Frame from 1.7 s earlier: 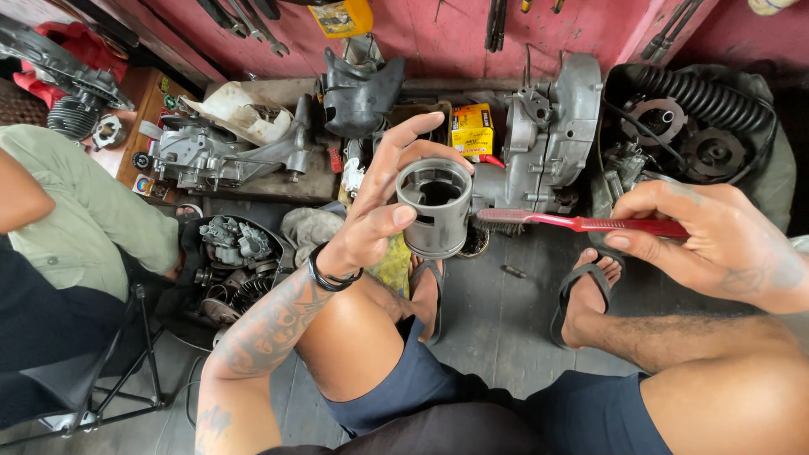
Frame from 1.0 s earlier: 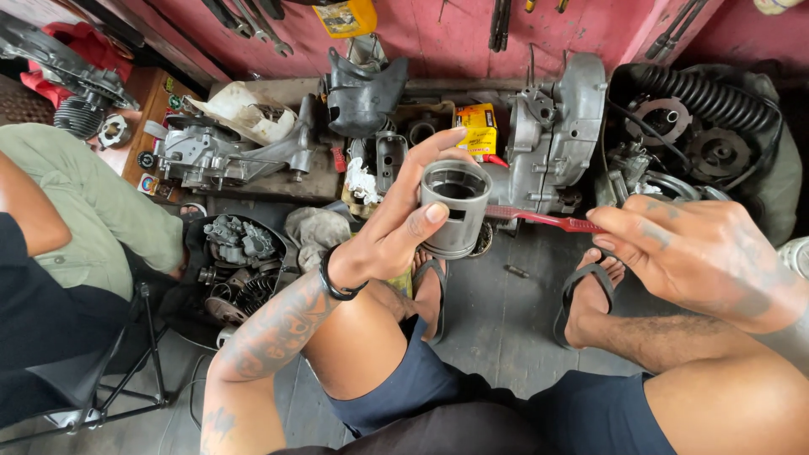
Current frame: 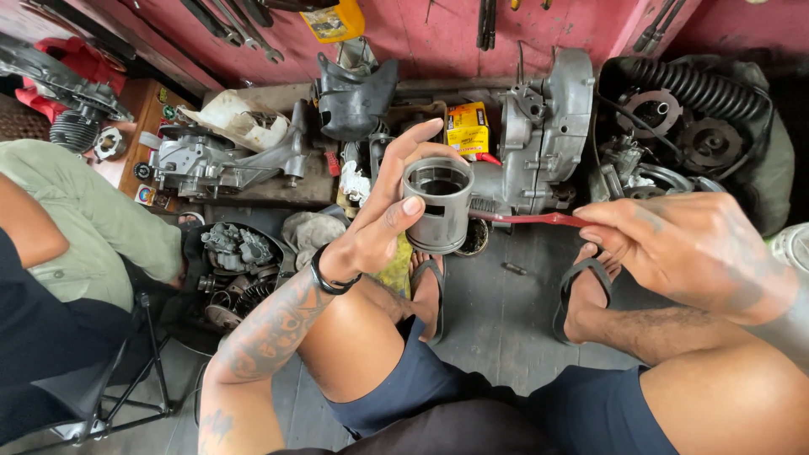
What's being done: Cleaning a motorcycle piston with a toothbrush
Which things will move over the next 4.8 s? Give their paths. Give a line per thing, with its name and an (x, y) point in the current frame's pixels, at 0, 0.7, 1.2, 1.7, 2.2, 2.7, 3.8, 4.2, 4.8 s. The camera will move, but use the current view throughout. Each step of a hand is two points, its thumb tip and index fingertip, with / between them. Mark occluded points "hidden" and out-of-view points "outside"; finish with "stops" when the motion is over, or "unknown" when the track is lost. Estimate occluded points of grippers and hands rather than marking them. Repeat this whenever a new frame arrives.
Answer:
silver metal piston: (437, 205) (440, 210) (415, 194) (427, 210) (439, 215) (439, 216) (461, 185) (462, 179) (467, 180)
red toothbrush: (556, 219) (559, 229) (586, 230) (574, 235) (572, 239) (574, 236) (578, 195) (556, 201) (561, 184)
left hand: (416, 201)/(435, 125) (421, 209)/(439, 129) (379, 175)/(417, 105) (397, 205)/(432, 122) (414, 213)/(442, 129) (412, 214)/(442, 130) (421, 142)/(471, 150) (425, 141)/(474, 150) (428, 141)/(473, 152)
right hand: (589, 233)/(587, 212) (591, 239)/(586, 228) (619, 238)/(602, 251) (607, 251)/(601, 246) (603, 257)/(599, 241) (601, 254)/(598, 241) (625, 197)/(606, 194) (587, 205)/(571, 195) (594, 188)/(579, 178)

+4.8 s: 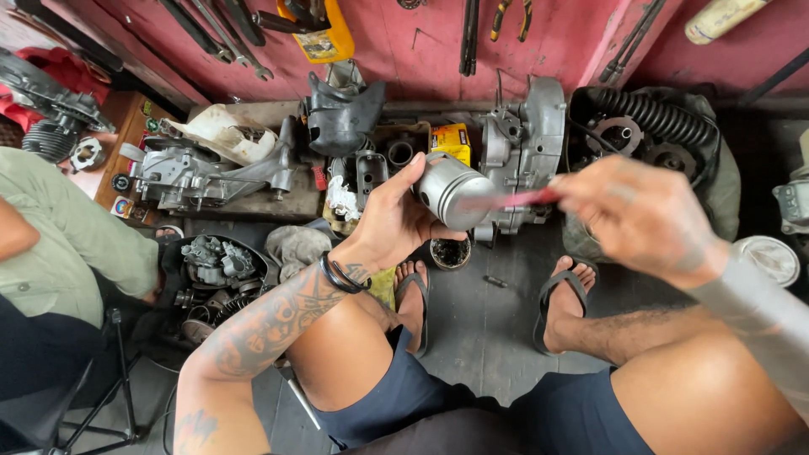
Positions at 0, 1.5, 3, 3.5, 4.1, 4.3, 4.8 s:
red toothbrush: (541, 196) (532, 211) (557, 190) (553, 192) (546, 206) (552, 196) (559, 189)
left hand: (420, 155)/(461, 167) (419, 157)/(452, 167) (431, 169)/(431, 167) (427, 164)/(426, 168) (438, 171)/(420, 179) (438, 179)/(424, 174) (452, 220)/(439, 184)
right hand: (570, 200)/(557, 191) (560, 220)/(547, 201) (585, 200)/(573, 180) (583, 198)/(570, 184) (574, 213)/(561, 200) (583, 203)/(570, 190) (584, 195)/(573, 180)

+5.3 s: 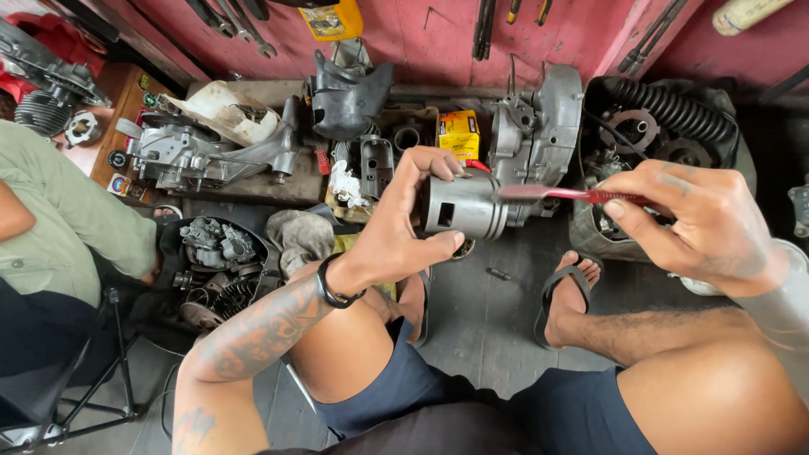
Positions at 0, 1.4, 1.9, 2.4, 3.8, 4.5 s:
silver metal piston: (464, 206) (460, 199) (465, 207) (475, 230) (472, 243) (471, 239)
red toothbrush: (592, 196) (584, 200) (587, 201) (589, 201) (584, 221) (577, 227)
left hand: (457, 232)/(445, 183) (457, 220)/(448, 172) (459, 234)/(453, 183) (462, 263)/(457, 224) (461, 266)/(492, 227) (449, 253)/(491, 234)
right hand: (615, 200)/(603, 191) (612, 205)/(604, 188) (619, 206)/(609, 190) (620, 205)/(611, 188) (601, 221)/(609, 216) (595, 244)/(593, 235)

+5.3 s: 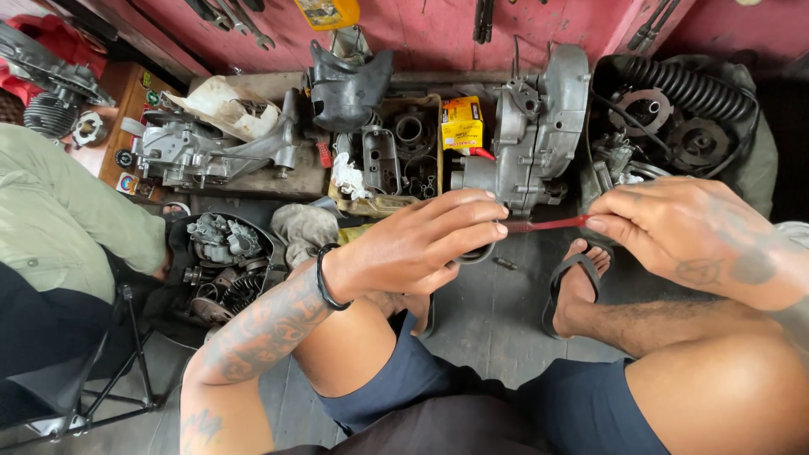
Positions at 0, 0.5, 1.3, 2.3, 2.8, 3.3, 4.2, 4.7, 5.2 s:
silver metal piston: (473, 236) (467, 209) (471, 206) (461, 193) (467, 193) (466, 188) (471, 185) (472, 179) (474, 179)
red toothbrush: (575, 221) (617, 180) (583, 192) (571, 206) (569, 204) (576, 194) (610, 159) (598, 176) (601, 152)
left hand: (448, 256)/(498, 230) (451, 238)/(472, 202) (465, 237)/(461, 156) (450, 174)/(458, 134) (464, 175)/(461, 134) (464, 176)/(470, 138) (453, 206)/(460, 120) (462, 199)/(465, 136) (454, 184)/(455, 146)
right hand: (596, 225)/(594, 222) (639, 192)/(628, 232) (594, 205)/(585, 175) (583, 211)/(587, 192) (575, 214)/(584, 193) (588, 201)/(591, 179) (621, 166)/(615, 155) (616, 180)/(618, 171) (610, 160)/(614, 147)

